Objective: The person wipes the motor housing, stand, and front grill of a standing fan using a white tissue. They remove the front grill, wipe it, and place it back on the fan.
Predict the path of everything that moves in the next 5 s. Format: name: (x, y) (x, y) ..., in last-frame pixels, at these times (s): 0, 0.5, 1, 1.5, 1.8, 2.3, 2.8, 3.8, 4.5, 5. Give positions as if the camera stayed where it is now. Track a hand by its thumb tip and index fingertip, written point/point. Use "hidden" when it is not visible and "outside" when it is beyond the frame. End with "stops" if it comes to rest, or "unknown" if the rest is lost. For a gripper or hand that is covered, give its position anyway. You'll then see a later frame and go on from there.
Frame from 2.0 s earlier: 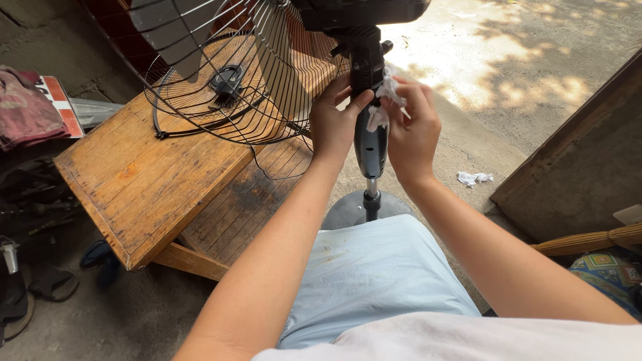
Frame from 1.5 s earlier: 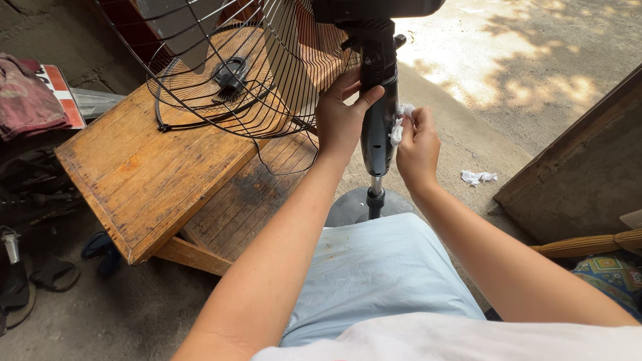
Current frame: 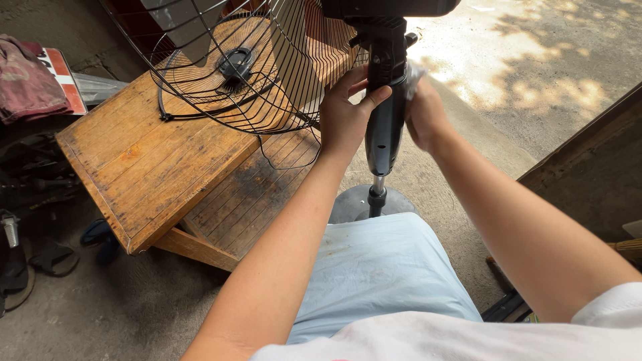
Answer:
crumpled white tissue: (412, 80) (397, 94) (394, 126) (374, 147) (356, 149) (366, 138) (384, 132) (382, 105) (383, 94) (369, 98)
left hand: (391, 91)/(378, 69) (389, 87)/(376, 66) (367, 117)/(365, 101) (375, 153)/(372, 150) (343, 138)/(347, 144) (345, 129)/(353, 135) (374, 122)/(374, 109) (377, 95)/(364, 76) (382, 89)/(379, 77) (364, 90)/(369, 84)
right hand: (410, 71)/(392, 81) (409, 92)/(399, 83) (387, 119)/(405, 109) (390, 136)/(379, 144) (368, 148)/(365, 144) (375, 141)/(376, 132) (393, 119)/(391, 110) (417, 60)/(379, 73) (412, 60)/(380, 74) (414, 67)/(384, 74)

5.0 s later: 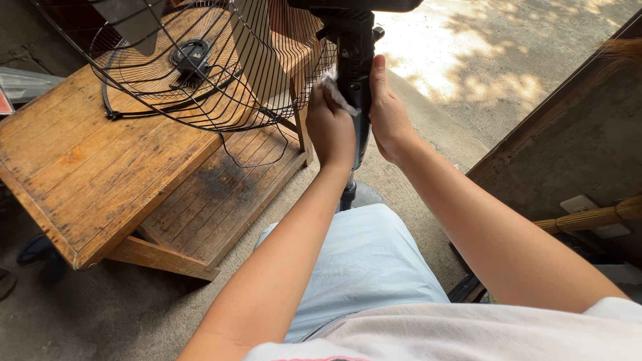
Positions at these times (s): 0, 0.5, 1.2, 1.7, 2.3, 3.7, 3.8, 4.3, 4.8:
crumpled white tissue: (337, 94) (335, 137) (330, 123) (330, 87) (329, 128) (352, 108) (357, 110) (383, 101) (369, 88)
left hand: (332, 86)/(337, 80) (334, 124)/(337, 140) (333, 120)/(340, 125) (334, 92)/(348, 95) (326, 135)/(339, 135) (348, 110)/(336, 88) (350, 114)/(340, 92) (335, 112)/(332, 96) (356, 78)/(328, 50)
right hand: (382, 63)/(352, 70) (382, 66)/(352, 88) (379, 64)/(344, 85) (382, 68)/(346, 83) (380, 65)/(344, 85) (382, 83)/(357, 79) (375, 100)/(372, 91) (389, 88)/(388, 79) (373, 84)/(360, 74)

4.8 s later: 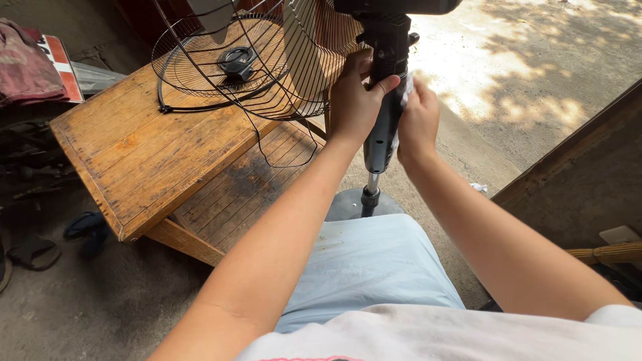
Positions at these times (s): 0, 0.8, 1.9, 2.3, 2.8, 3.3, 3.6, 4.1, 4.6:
crumpled white tissue: (407, 90) (408, 103) (395, 126) (412, 104) (389, 158) (386, 132) (386, 142) (400, 127) (401, 87)
left hand: (396, 79)/(372, 53) (396, 82)/(382, 62) (399, 107)/(382, 90) (398, 109)/(384, 91) (395, 108)/(379, 90) (393, 104)/(379, 90) (394, 105)/(381, 87) (395, 107)/(379, 89) (387, 110)/(375, 91)
right hand: (412, 86)/(400, 77) (411, 107)/(400, 89) (399, 124)/(407, 101) (412, 108)/(396, 112) (389, 159)/(391, 149) (380, 138)/(408, 105) (384, 149)/(405, 116) (402, 125)/(406, 100) (399, 101)/(399, 68)

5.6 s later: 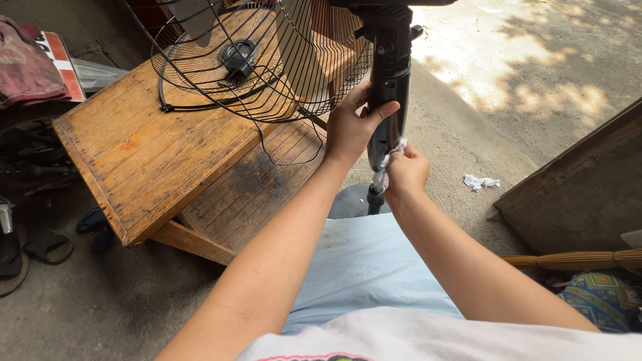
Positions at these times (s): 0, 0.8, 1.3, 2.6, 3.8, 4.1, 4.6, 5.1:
crumpled white tissue: (391, 158) (380, 140) hidden hidden (418, 56) (416, 59) (415, 75) (403, 74)
right hand: (396, 150)/(398, 137) (397, 169)/(368, 155) (380, 173)/(362, 161) (392, 130)/(380, 138) (415, 46)/(413, 38) (406, 60)/(415, 56) (403, 78)/(412, 62) (402, 82)/(403, 67)

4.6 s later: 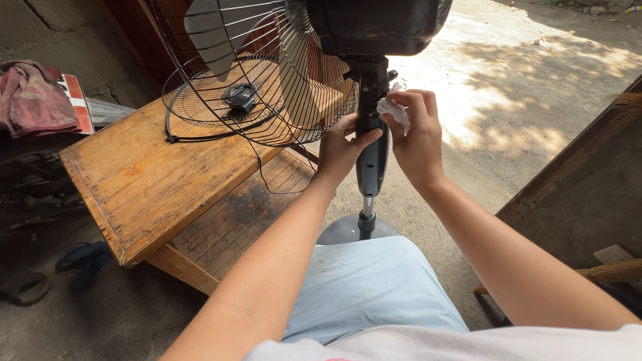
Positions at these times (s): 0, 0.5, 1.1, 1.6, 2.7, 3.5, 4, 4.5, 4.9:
crumpled white tissue: (393, 109) (384, 108) (391, 111) (385, 107) (382, 86) (394, 74) (430, 66) (401, 54) (332, 20)
right hand: (384, 112)/(390, 99) (383, 115)/(383, 103) (385, 116)/(391, 101) (385, 110)/(384, 96) (387, 100)/(383, 74) (410, 54)/(404, 47) (432, 80)/(426, 71) (399, 73)/(412, 33) (353, 60)/(327, 33)

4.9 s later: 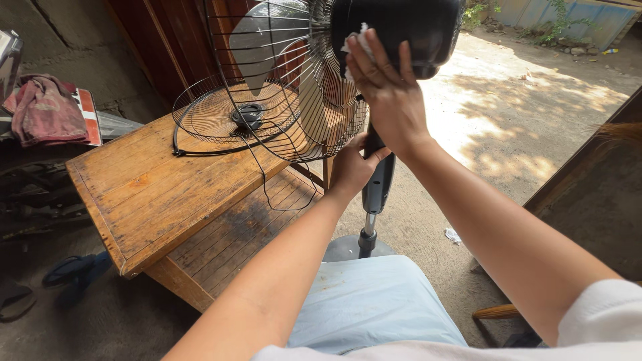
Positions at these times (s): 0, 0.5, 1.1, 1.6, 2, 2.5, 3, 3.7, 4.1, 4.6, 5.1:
crumpled white tissue: (354, 48) (380, 69) (399, 74) (406, 112) (402, 115) (410, 106) (409, 107) (406, 105) (388, 102) (398, 130) (407, 130)
right hand: (371, 84)/(349, 59) (396, 100)/(372, 84) (426, 95)/(395, 89) (403, 134)/(414, 98) (404, 130)/(407, 101) (412, 99)/(401, 93) (406, 107)/(402, 98) (407, 129)/(409, 102) (395, 124)/(385, 101) (400, 150)/(405, 127) (403, 140)/(394, 137)

